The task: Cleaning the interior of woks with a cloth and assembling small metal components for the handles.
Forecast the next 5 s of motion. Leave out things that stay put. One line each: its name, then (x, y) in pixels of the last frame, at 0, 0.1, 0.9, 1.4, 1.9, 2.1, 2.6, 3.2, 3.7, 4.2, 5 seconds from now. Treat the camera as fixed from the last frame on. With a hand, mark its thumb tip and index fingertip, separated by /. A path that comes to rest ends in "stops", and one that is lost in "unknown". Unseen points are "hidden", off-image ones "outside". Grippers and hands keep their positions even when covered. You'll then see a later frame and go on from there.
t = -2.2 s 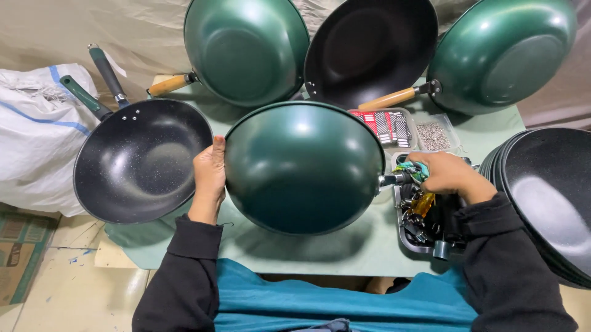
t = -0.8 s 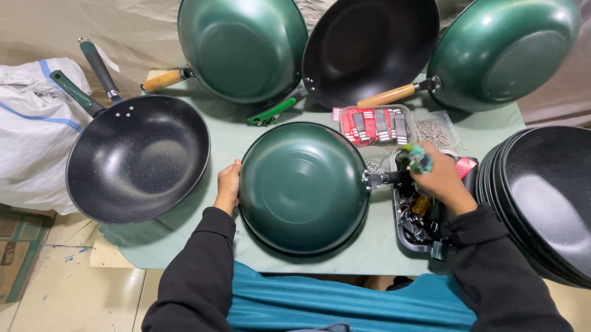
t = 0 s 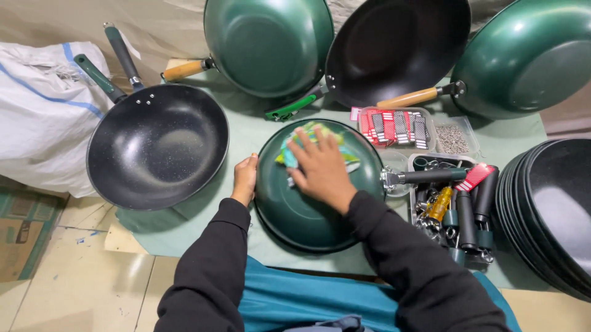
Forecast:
green, yellow and turquoise patterned cloth: (314, 148) (293, 157) (343, 178) (305, 149) (297, 209) (332, 211) (336, 129) (283, 147) (281, 213) (354, 186) (323, 176)
left hand: (254, 155)/(260, 160) (254, 155)/(261, 161) (253, 154)/(260, 161) (254, 154)/(260, 161) (255, 154)/(262, 161) (254, 155)/(261, 160) (250, 157)/(258, 161) (231, 149)/(252, 160) (253, 153)/(259, 161) stops
right hand: (288, 170)/(288, 140) (272, 184)/(269, 156) (333, 199)/(330, 169) (279, 167)/(280, 140) (284, 238)/(268, 216) (318, 241)/(305, 212) (329, 131)/(334, 123) (247, 164)/(253, 156) (271, 233)/(261, 219) (341, 212)/(339, 180) (306, 199)/(302, 171)

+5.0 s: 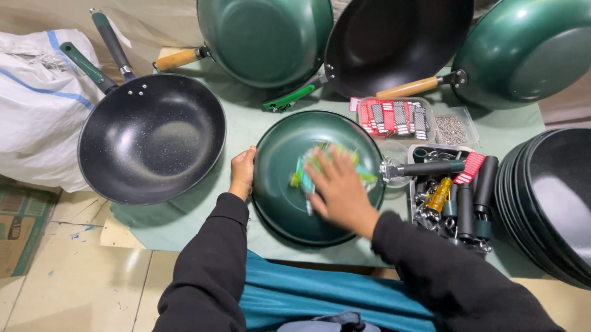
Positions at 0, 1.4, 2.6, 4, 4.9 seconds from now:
green, yellow and turquoise patterned cloth: (325, 170) (280, 132) (360, 207) (354, 166) (313, 192)
left hand: (253, 148)/(259, 154) (225, 143)/(254, 153) (252, 148)/(258, 150) stops
right hand: (308, 193)/(304, 164) (245, 148)/(255, 139) (360, 229)/(343, 213) (348, 173)/(355, 147) (303, 217)/(294, 185)

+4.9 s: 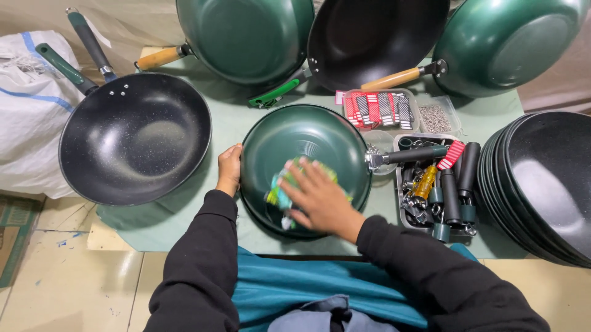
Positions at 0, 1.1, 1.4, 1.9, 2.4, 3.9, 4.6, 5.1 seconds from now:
green wok with dark gray and green handle: (305, 171) (307, 171) (307, 171) (306, 170) (304, 168) (310, 168) (314, 155) (305, 160)
green, yellow and turquoise patterned cloth: (298, 186) (282, 161) (290, 117) (262, 184) (357, 162) (382, 159) (389, 138) (375, 134)
left hand: (239, 146)/(244, 148) (240, 146)/(246, 149) (230, 140)/(247, 147) (224, 138)/(248, 147) (239, 140)/(244, 145) (247, 143)/(250, 143) (258, 100)/(259, 96) (343, 102)/(340, 93)
right hand: (289, 211)/(279, 180) (274, 183)/(270, 152) (285, 116)/(301, 107) (249, 199)/(241, 182) (355, 167)/(361, 139) (387, 168)/(385, 149) (396, 134)/(390, 123) (382, 118)/(375, 115)

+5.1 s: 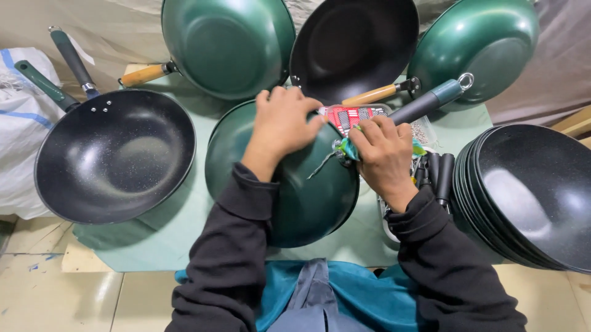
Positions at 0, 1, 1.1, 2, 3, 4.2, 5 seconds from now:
green, yellow and turquoise patterned cloth: (352, 148) (334, 173) (346, 155) (334, 154) (366, 138) (432, 103) (481, 123)
left hand: (322, 119)/(319, 110) (311, 108)/(310, 113) (313, 109)/(311, 114) (320, 116)/(317, 120) (320, 118)/(319, 122) (328, 124)/(325, 128) (330, 129)/(327, 125)
right hand: (358, 134)/(351, 131) (340, 186)/(326, 160) (343, 161)/(340, 140) (340, 168)/(333, 140) (375, 135)/(366, 124) (425, 108)/(428, 95) (496, 101)/(489, 92)

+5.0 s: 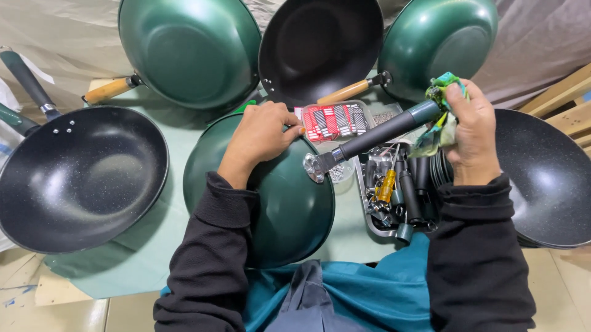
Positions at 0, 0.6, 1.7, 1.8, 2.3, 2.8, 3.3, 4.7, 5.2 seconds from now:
green, yellow and turquoise patterned cloth: (441, 111) (442, 112) (433, 122) (433, 123) (424, 94) (321, 147) (403, 105) (349, 164) (309, 157)
right hand: (451, 89)/(445, 80) (484, 85)/(454, 86) (440, 101)/(439, 97) (443, 95)/(437, 97) (415, 103)/(430, 77) (318, 160)/(321, 140) (398, 103)/(408, 94) (326, 169)/(322, 159) (312, 168)/(313, 152)

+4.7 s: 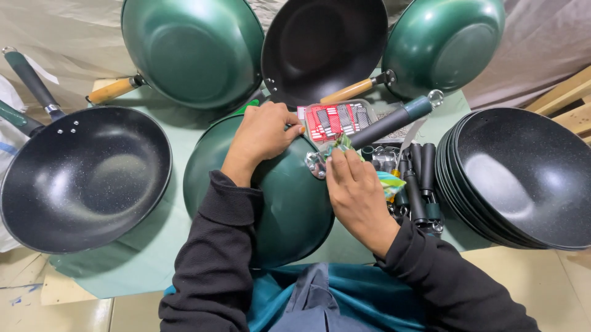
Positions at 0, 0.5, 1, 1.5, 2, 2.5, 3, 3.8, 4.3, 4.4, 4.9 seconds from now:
green, yellow and turquoise patterned cloth: (356, 161) (316, 153) (314, 174) (303, 164) (315, 160) (319, 169) (315, 152) (323, 156) (318, 184) (319, 189) (315, 163)
right hand: (333, 166)/(329, 156) (318, 165)/(319, 149) (312, 191)/(313, 171) (301, 185)/(300, 161) (324, 182)/(317, 157) (326, 185)/(318, 168) (315, 169)/(315, 153) (331, 170)/(327, 156) (327, 200)/(327, 193) (333, 202)/(328, 195) (325, 173)/(318, 161)

